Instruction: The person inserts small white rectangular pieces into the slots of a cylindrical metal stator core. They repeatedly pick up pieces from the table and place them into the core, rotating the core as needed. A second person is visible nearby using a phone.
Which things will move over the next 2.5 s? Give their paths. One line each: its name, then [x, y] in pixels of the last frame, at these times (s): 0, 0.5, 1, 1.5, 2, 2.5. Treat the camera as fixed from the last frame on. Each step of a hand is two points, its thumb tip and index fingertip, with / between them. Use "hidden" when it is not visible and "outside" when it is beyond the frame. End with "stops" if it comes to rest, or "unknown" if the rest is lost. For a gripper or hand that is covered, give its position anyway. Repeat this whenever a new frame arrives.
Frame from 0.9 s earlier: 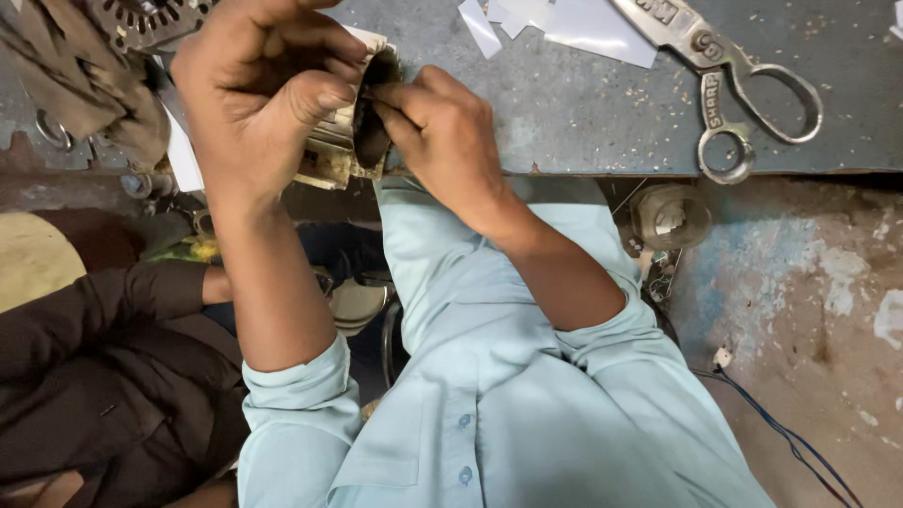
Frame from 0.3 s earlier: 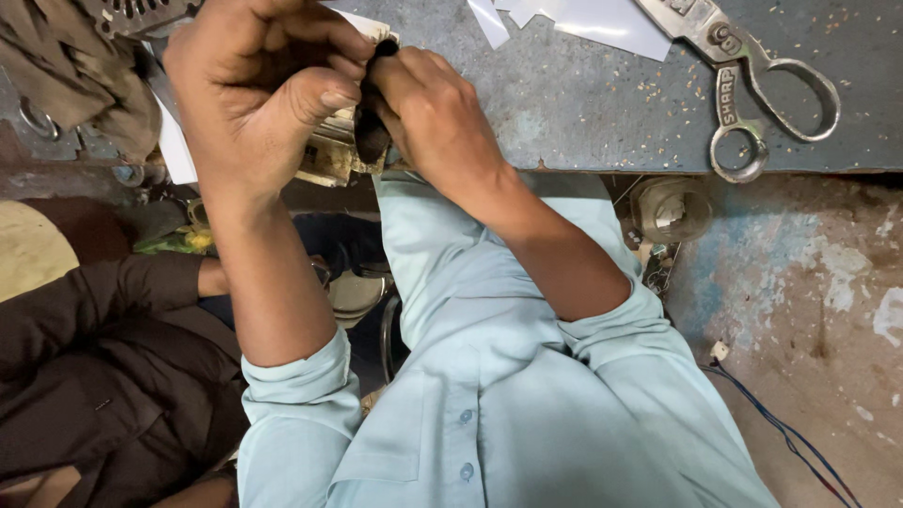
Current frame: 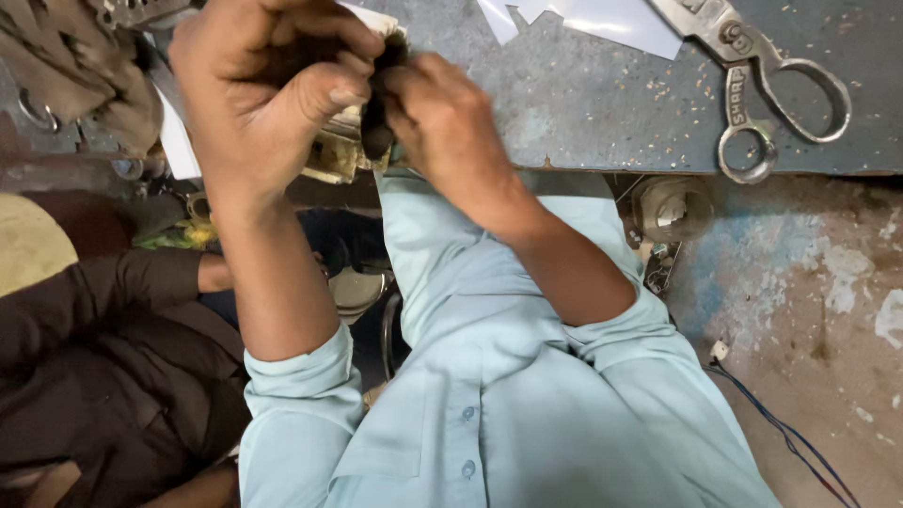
cream finned metal stator housing: [325, 99] [325, 99] [325, 99] [325, 90] [305, 75] [291, 78]
left hand: [357, 83]/[331, 8] [359, 84]/[332, 11] [167, 103]/outside [203, 161]/[229, 66] [142, 165]/[180, 73] [143, 166]/[175, 74]
right hand: [391, 102]/[387, 74] [383, 99]/[387, 85] [400, 113]/[387, 91] [404, 129]/[384, 103] [394, 128]/[366, 95] [381, 134]/[350, 94]

